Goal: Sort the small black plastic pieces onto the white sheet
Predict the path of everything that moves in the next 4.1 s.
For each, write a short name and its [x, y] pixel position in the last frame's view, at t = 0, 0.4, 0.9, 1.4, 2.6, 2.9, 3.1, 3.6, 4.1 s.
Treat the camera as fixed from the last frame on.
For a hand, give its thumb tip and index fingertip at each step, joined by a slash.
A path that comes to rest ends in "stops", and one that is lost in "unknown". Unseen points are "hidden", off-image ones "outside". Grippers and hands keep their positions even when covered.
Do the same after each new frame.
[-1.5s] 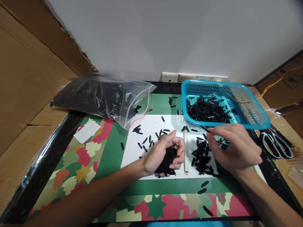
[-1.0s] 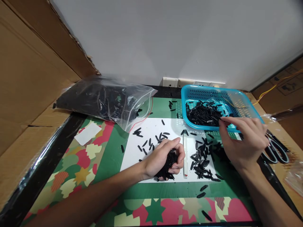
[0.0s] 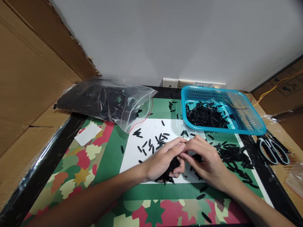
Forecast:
handful of small black plastic pieces: [170, 168] [168, 165] stops
small black plastic piece: hidden [185, 143] [184, 142] [184, 142] [184, 143] [183, 143] [184, 143] [183, 144] [196, 133]
left hand: [185, 143]/[190, 148] [184, 141]/[185, 146] [182, 141]/[179, 147] stops
right hand: [184, 154]/[182, 157] [191, 144]/[188, 146] [191, 144]/[187, 143] [191, 145]/[187, 144] [190, 146]/[187, 146] [191, 146]/[188, 146] [190, 146]/[187, 146] [190, 147]/[188, 147] [201, 139]/[199, 138]

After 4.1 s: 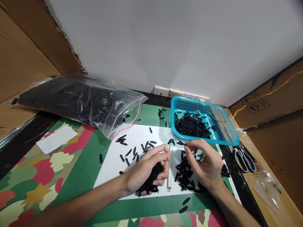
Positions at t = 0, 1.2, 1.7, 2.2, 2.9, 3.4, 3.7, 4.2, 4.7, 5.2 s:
handful of small black plastic pieces: [152, 178] [152, 178] [153, 178] [157, 186] [153, 180] [153, 178] stops
left hand: [171, 152]/[166, 159] [169, 152]/[164, 162] [169, 148]/[167, 161] [170, 153]/[170, 168] [168, 146]/[169, 159] [168, 149]/[167, 161] [169, 151]/[165, 162] [170, 151]/[166, 161] [169, 150]/[165, 162] [171, 152]/[167, 159]
right hand: [188, 150]/[186, 149] [179, 156]/[176, 155] [192, 141]/[190, 138] [165, 177]/[160, 173] [167, 173]/[163, 173] [179, 160]/[177, 159] [177, 160]/[175, 159] [177, 156]/[175, 155] [178, 158]/[176, 160] [177, 156]/[175, 155]

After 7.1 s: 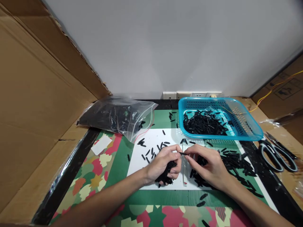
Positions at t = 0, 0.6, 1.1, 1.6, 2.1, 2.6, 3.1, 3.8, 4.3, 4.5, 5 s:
handful of small black plastic pieces: [166, 173] [171, 174] [170, 174] [171, 173] [170, 172] [169, 174] [176, 177] [168, 173] stops
small black plastic piece: [182, 153] [185, 154] [187, 153] [186, 153] [186, 154] [221, 129] hidden hidden hidden hidden hidden
left hand: [182, 153]/[179, 156] [187, 156]/[182, 160] [186, 153]/[179, 159] [185, 152]/[179, 161] [183, 151]/[179, 160] [180, 147]/[180, 161] [179, 145]/[186, 163] [183, 150]/[180, 160] stops
right hand: [189, 157]/[185, 156] [193, 158]/[189, 157] [195, 156]/[190, 156] [193, 155]/[188, 155] [193, 157]/[188, 157] [222, 132]/[224, 128] [187, 162]/[183, 158] [188, 154]/[187, 154] stops

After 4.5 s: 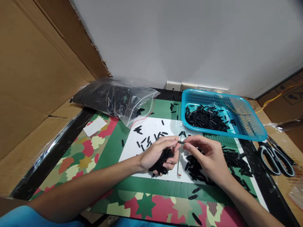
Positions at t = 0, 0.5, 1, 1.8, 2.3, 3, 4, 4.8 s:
right hand: [186, 145]/[183, 144] [186, 144]/[183, 145] [187, 146]/[184, 149] [200, 140]/[199, 134] [177, 160]/[175, 165] [187, 147]/[186, 149] [187, 146]/[184, 148] [185, 146]/[184, 151]

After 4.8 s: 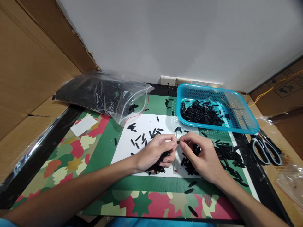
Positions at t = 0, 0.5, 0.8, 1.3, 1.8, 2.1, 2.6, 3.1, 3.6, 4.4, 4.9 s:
left hand: [179, 141]/[172, 150] [180, 141]/[172, 151] [179, 141]/[172, 151] [178, 140]/[170, 150] [178, 142]/[170, 150] [177, 142]/[170, 150] [177, 141]/[170, 149] [177, 141]/[171, 149] [176, 140]/[171, 148] [175, 140]/[170, 147] [173, 140]/[170, 148]
right hand: [181, 143]/[179, 148] [180, 144]/[180, 154] [182, 143]/[180, 154] [186, 138]/[186, 144] [185, 139]/[186, 141] [187, 137]/[186, 138] [187, 137]/[184, 136] [183, 140]/[181, 138] [181, 144]/[179, 143] [180, 143]/[178, 144] [218, 120]/[217, 120]

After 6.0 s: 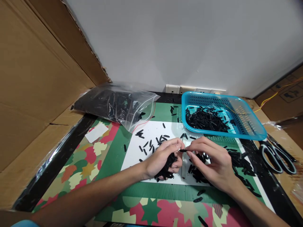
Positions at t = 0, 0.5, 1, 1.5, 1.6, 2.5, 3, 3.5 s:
left hand: [182, 143]/[181, 151] [182, 145]/[177, 156] [183, 144]/[177, 157] [183, 144]/[177, 157] [183, 144]/[177, 157] [180, 140]/[185, 148] [183, 142]/[186, 149] [184, 145]/[179, 157]
right hand: [191, 153]/[186, 153] [189, 147]/[189, 154] [187, 148]/[187, 156] [187, 148]/[187, 156] [188, 149]/[188, 157] [183, 161]/[176, 158] [183, 162]/[176, 162] [189, 151]/[188, 153]

